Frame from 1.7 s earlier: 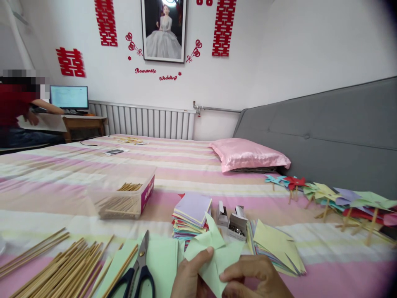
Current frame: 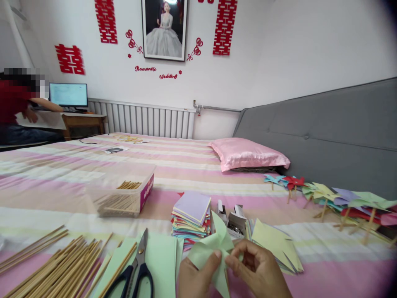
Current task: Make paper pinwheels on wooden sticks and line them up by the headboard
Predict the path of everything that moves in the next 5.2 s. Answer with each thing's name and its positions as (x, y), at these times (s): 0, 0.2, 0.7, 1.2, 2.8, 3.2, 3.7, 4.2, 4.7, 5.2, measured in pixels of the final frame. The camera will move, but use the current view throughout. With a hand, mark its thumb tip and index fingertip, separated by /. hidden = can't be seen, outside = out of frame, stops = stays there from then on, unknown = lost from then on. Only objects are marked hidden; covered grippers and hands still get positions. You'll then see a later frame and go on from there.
light green paper pinwheel: (220, 252) (222, 253) (226, 257) (231, 270) (212, 257) (211, 254) (216, 250) (220, 248) (222, 248) (215, 247)
left hand: (221, 248)/(222, 252) (222, 249)/(223, 244) (231, 256)/(231, 251) (233, 277)/(230, 279) (210, 247)/(209, 254) (212, 245)/(210, 252) (215, 248)/(214, 255) (221, 249)/(221, 255) (228, 252)/(228, 254) (217, 247)/(215, 255)
right hand: (226, 256)/(235, 261) (232, 251)/(239, 229) (232, 255)/(233, 227) (234, 278)/(228, 237) (241, 249)/(239, 239) (222, 283)/(210, 276) (223, 260)/(222, 275) (226, 254)/(225, 267) (225, 254)/(226, 270) (231, 250)/(230, 260)

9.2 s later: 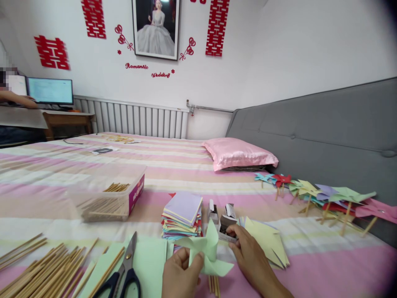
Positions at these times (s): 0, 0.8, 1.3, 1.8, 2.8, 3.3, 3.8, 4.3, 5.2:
light green paper pinwheel: (206, 252) (207, 252) (207, 252) (207, 253) (207, 253) (207, 253) (204, 251) (201, 250) (196, 245)
left hand: (206, 249)/(204, 259) (206, 251)/(205, 258) (206, 251)/(205, 259) (205, 252)/(205, 258) (206, 252)/(206, 257) (206, 251)/(205, 259) (203, 249)/(203, 257) (199, 247)/(197, 257) (194, 246)/(192, 255)
right hand: (236, 244)/(227, 234) (235, 241)/(222, 235) (236, 242)/(230, 242) (235, 243)/(225, 233) (234, 240)/(227, 242) (234, 240)/(232, 243) (226, 242)/(225, 245) (230, 259)/(222, 256) (233, 253)/(226, 258)

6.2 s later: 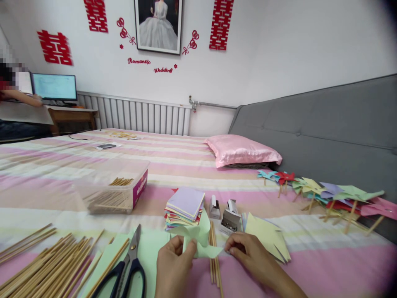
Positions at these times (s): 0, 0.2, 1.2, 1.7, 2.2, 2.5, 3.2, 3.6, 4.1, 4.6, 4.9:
light green paper pinwheel: (199, 239) (199, 239) (211, 244) (214, 249) (214, 249) (214, 249) (215, 250) (215, 247) stops
left hand: (196, 238)/(195, 247) (196, 238)/(194, 249) (214, 246)/(210, 257) (215, 250)/(214, 260) (214, 249)/(218, 256) (216, 250)/(218, 259) (216, 252)/(221, 261) (219, 251)/(223, 256) (218, 250)/(225, 256) (220, 251)/(219, 264) (218, 251)/(219, 267)
right hand: (234, 248)/(227, 253) (235, 249)/(228, 254) (216, 260)/(215, 266) (218, 255)/(216, 256) (218, 252)/(217, 257) (218, 252)/(218, 259) (219, 253)/(220, 262) (220, 251)/(225, 262) (218, 250)/(215, 232) (218, 251)/(211, 237) (218, 250)/(210, 237)

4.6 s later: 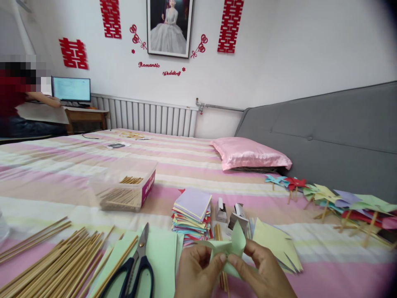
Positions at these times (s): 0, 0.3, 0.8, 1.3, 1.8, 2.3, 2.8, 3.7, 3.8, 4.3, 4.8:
left hand: (231, 253)/(229, 266) (229, 253)/(229, 270) (229, 253)/(230, 270) (229, 251)/(228, 262) (230, 253)/(227, 270) (231, 254)/(229, 267) (232, 252)/(228, 248) (228, 257)/(228, 262) (227, 258)/(227, 263) (230, 259)/(229, 264) (232, 259)/(231, 263)

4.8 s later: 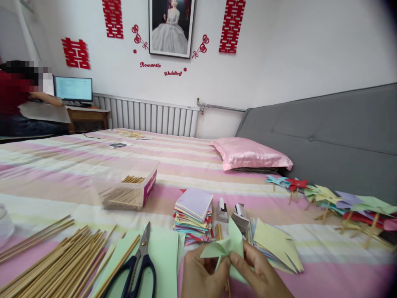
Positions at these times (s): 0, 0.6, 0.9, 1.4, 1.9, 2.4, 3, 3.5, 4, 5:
light green paper pinwheel: (229, 251) (228, 253) (228, 252) (241, 243) (254, 231) (256, 231) (256, 231) (257, 235) (258, 261) (241, 264)
thin wooden stick: hidden hidden hidden hidden hidden (213, 242) (221, 238) (229, 233) (235, 251) (230, 248)
left hand: (234, 258)/(233, 262) (232, 254)/(228, 261) (235, 255)/(227, 261) (213, 234)/(219, 241) (232, 292)/(237, 277) (211, 270)/(214, 264) (207, 255)/(212, 261) (223, 243)/(221, 239) (230, 255)/(241, 258) (219, 249)/(227, 245)
right hand: (230, 252)/(220, 235) (236, 250)/(224, 240) (229, 256)/(221, 252) (240, 241)/(233, 235) (257, 231)/(258, 227) (257, 230)/(256, 225) (257, 231)/(255, 225) (260, 230)/(257, 221) (260, 257)/(257, 257) (248, 258)/(243, 254)

